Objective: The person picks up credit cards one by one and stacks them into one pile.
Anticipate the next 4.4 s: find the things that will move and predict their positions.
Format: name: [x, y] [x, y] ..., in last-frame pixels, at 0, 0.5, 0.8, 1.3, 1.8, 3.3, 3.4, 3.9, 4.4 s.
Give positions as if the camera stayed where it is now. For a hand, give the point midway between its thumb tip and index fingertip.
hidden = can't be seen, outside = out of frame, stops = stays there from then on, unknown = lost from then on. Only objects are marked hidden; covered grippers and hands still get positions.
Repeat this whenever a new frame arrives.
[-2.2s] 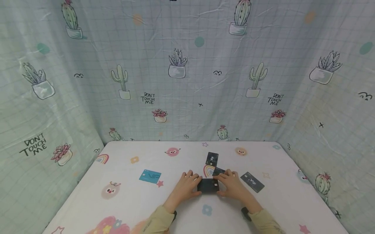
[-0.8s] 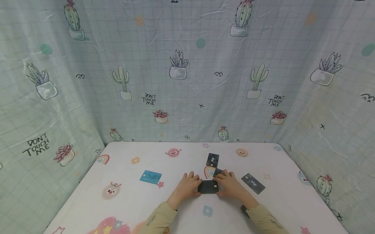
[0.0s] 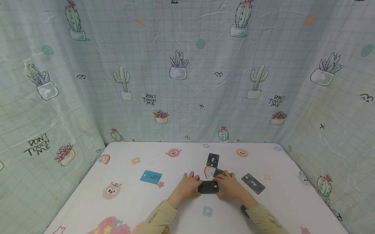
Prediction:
left hand: [200, 189] [200, 190] [200, 190] [200, 189] [200, 189] [209, 183] [210, 183] [214, 180] [219, 178]
right hand: [214, 188] [214, 188] [214, 188] [214, 188] [215, 188] [224, 189] [225, 189] [229, 187] [233, 183]

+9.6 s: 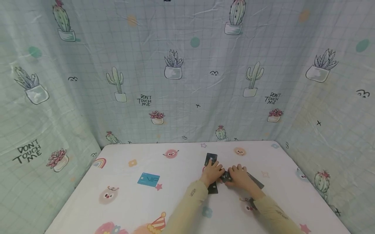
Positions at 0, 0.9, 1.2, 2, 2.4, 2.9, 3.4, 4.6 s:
black VIP card: [226, 176] [227, 174] [228, 174] [228, 177] [227, 179] [226, 183] [222, 185] [210, 186]
left hand: [222, 177] [225, 175] [225, 175] [223, 178] [221, 180] [219, 183] [216, 186] [204, 188]
right hand: [227, 179] [229, 177] [230, 177] [231, 180] [229, 182] [229, 184] [225, 188] [215, 188]

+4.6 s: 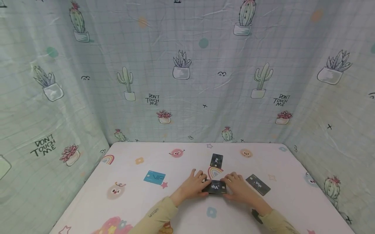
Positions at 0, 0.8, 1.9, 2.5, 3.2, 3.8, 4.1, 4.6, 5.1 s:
left hand: [209, 188] [206, 189] [205, 190] [206, 190] [206, 190] [206, 189] [205, 189] [199, 188] [193, 189]
right hand: [220, 189] [217, 188] [216, 188] [217, 189] [217, 189] [217, 189] [216, 189] [213, 189] [210, 189]

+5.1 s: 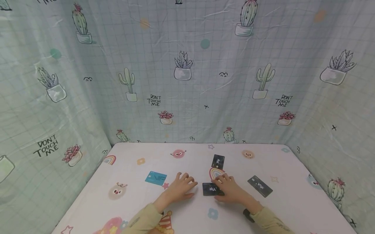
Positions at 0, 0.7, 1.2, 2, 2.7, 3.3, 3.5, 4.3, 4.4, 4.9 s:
left hand: [195, 190] [186, 190] [178, 188] [162, 185] [154, 182] [151, 179] stops
right hand: [212, 190] [207, 191] [200, 192] [187, 190] [179, 189] [171, 185] [169, 184] [163, 182] stops

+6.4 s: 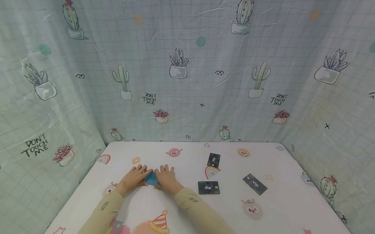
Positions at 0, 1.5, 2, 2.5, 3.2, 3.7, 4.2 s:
blue VIP card: [152, 178] [153, 179] [156, 179] [159, 180] [166, 182] [172, 184] [177, 185]
left hand: [149, 178] [150, 179] [153, 179] [156, 179] [162, 184] [165, 185] [171, 186]
right hand: [154, 181] [156, 181] [159, 181] [163, 181] [170, 184] [176, 185] [181, 186]

